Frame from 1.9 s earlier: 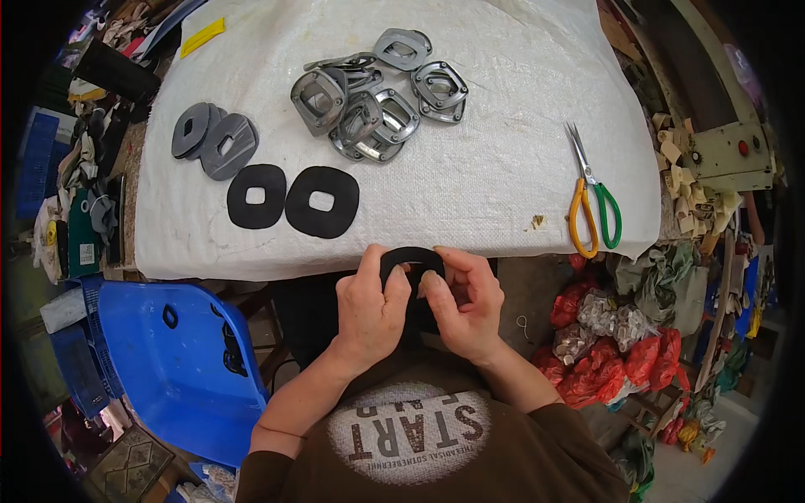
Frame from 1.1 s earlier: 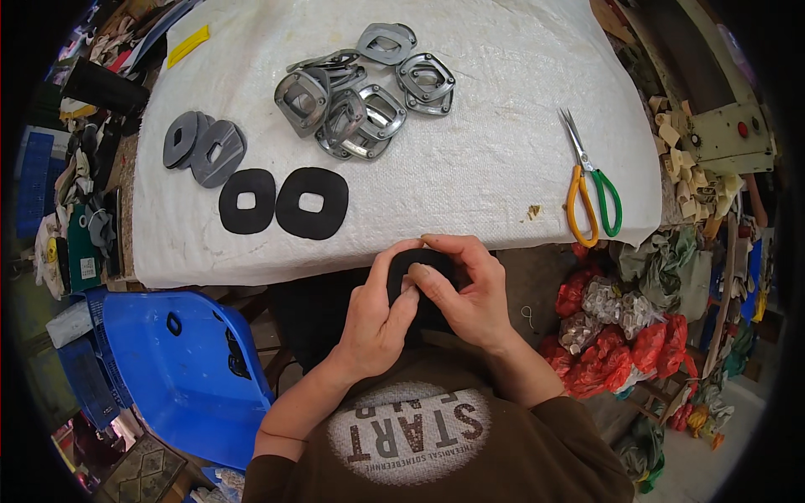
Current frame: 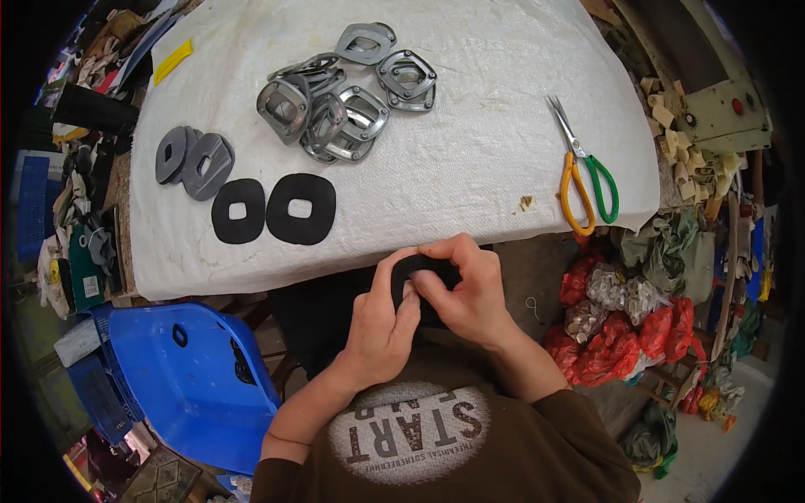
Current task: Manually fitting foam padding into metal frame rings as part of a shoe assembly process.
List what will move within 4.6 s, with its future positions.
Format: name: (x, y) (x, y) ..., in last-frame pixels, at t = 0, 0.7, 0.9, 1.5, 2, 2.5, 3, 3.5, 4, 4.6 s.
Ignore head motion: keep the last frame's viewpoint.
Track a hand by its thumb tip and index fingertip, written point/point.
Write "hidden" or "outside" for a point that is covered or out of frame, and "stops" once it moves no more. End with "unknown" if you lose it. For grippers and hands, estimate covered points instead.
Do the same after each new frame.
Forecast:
black foam-covered metal ring: (423, 278) (411, 274) (412, 271) (404, 277) (413, 266) (401, 275) (383, 269) (384, 267) (344, 267) (242, 367)
left hand: (411, 295)/(410, 254) (401, 286)/(406, 248) (400, 280)/(403, 246) (390, 271)/(386, 250) (374, 280)/(402, 256) (368, 277)/(393, 290) (350, 268)/(372, 287) (350, 263)/(380, 290) (331, 274)/(358, 276) (224, 370)/(224, 372)
right hand: (417, 271)/(424, 248) (427, 275)/(420, 250) (429, 271)/(424, 248) (419, 281)/(417, 258) (436, 289)/(440, 298) (420, 300)/(425, 311) (397, 309)/(401, 294) (400, 301)/(410, 284) (408, 284)/(408, 265) (363, 243)/(350, 220)

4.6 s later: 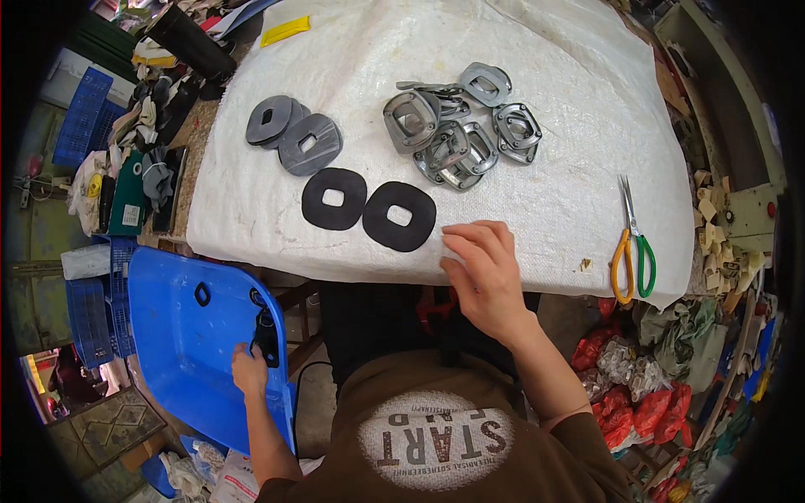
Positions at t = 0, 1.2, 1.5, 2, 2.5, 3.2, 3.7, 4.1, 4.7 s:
black foam pad with square hole: (399, 216) (458, 221) (458, 223) (468, 225) stops
silver metal frame ring: (517, 127) (515, 128) (529, 142) (528, 132) (547, 137) (612, 154) (523, 223) (490, 281) (489, 236)
silver metal frame ring: hidden hidden (525, 145) (519, 149) (529, 174) stops
left hand: (246, 342)/(244, 343) (464, 282)/(484, 244) (438, 275)/(451, 246) (436, 277)/(448, 249) (438, 278)/(454, 251) (522, 221)/(524, 193) (498, 222)/(509, 203) (451, 280)/(464, 270) (432, 278)/(447, 255)
right hand: (449, 263)/(448, 240) (507, 157)/(519, 133) (535, 148)/(540, 142) (537, 136)/(526, 136) (548, 145)/(550, 136) (613, 142)/(613, 138) (545, 243)/(528, 219) (495, 316)/(488, 269) (489, 273)/(505, 226)

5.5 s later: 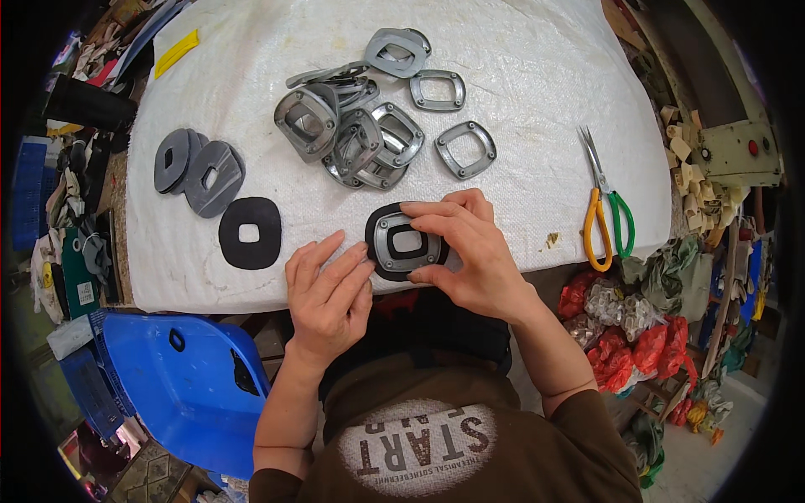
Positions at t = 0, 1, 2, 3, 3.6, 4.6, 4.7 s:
left hand: (362, 280)/(367, 264) (362, 279)/(367, 265) (364, 283)/(370, 265) (373, 288)/(394, 264) (369, 290)/(394, 265) (367, 290)/(377, 263) (367, 290)/(377, 263)

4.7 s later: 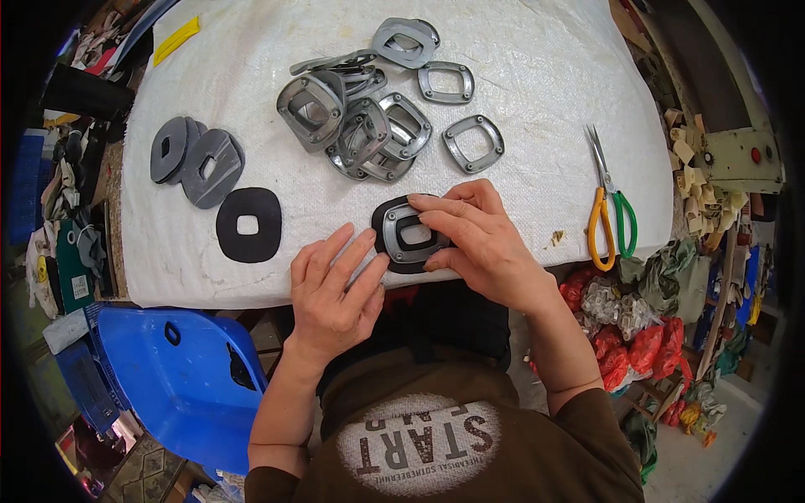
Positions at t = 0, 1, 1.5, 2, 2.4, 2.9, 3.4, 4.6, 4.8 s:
black foam pad with square hole: (411, 234) (414, 230) (413, 226) (431, 213) (430, 225) (426, 246) (420, 236) (414, 229) (414, 229)
silver metal frame ring: (414, 235) (418, 231) (416, 227) (435, 213) (431, 218) (526, 152) (486, 181) (417, 229) (415, 230)
left hand: (369, 284)/(380, 257) (376, 290)/(394, 270) (365, 291)/(393, 268) (391, 277)/(400, 258) (412, 253)/(417, 237) (399, 277)/(401, 270) (404, 284)/(411, 261) (369, 271)/(372, 238) (367, 274)/(369, 239)
right hand: (438, 262)/(427, 217) (436, 263)/(431, 220) (433, 257)/(435, 233) (454, 226)/(465, 214) (450, 236)/(460, 221) (562, 144)/(522, 163) (525, 200)/(510, 189) (435, 258)/(440, 212) (435, 260)/(436, 215)

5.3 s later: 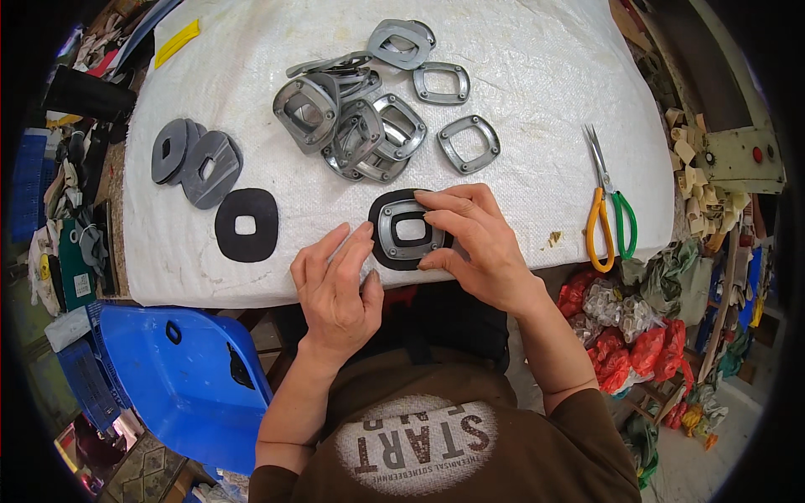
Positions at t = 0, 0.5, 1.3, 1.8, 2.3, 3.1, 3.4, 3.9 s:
black foam pad with square hole: (410, 229) (410, 229) (410, 229) (411, 234) (391, 288) (414, 308) (416, 318) (438, 330)
silver metal frame ring: (411, 230) (412, 229) (410, 229) (412, 234) (393, 292) (414, 313) (416, 322) (437, 334)
left hand: (365, 273)/(367, 240) (366, 272)/(372, 244) (367, 273)/(383, 244) (369, 284)/(371, 238) (368, 289)/(385, 283) (395, 311)/(398, 302) (396, 312)/(400, 307) (417, 326)/(420, 324)
right hand: (431, 258)/(430, 214) (432, 258)/(431, 217) (428, 257)/(427, 212) (431, 262)/(438, 222) (430, 361)/(438, 305) (453, 307)/(446, 261) (461, 312)/(433, 281) (505, 268)/(428, 273)

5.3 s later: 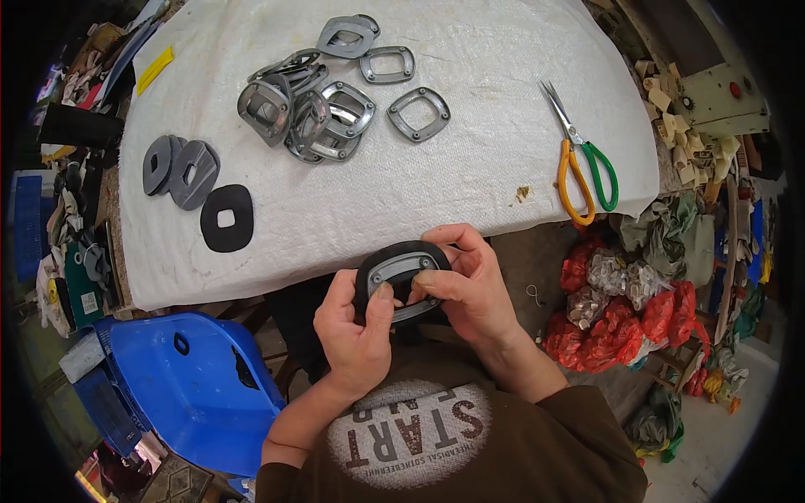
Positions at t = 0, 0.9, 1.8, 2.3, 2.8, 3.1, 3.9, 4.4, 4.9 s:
black foam pad with square hole: (402, 283) (386, 265) (361, 259) (370, 263) (376, 268) (360, 261) (389, 271) (399, 273) (398, 271)
silver metal frame ring: (404, 287) (386, 268) (363, 261) (372, 264) (377, 269) (362, 264) (391, 273) (400, 276) (399, 273)
scissors with yellow and green handles: (579, 150) (579, 150) (519, 253) (444, 317) (444, 317) (498, 253) (579, 132) stops
left hand: (383, 284)/(383, 281) (370, 269)/(375, 272) (360, 275)/(360, 266) (365, 279)/(365, 272) (364, 279)/(372, 271) (352, 273)/(357, 256) (379, 284)/(386, 267) (391, 292)/(397, 270) (388, 286)/(394, 270)
right hand: (419, 279)/(426, 235) (558, 188)/(574, 162) (495, 278)/(518, 206) (452, 355)/(441, 295) (450, 355)/(443, 299) (500, 292)/(501, 244) (413, 280)/(402, 215) (407, 273)/(410, 230) (403, 277)/(407, 235)

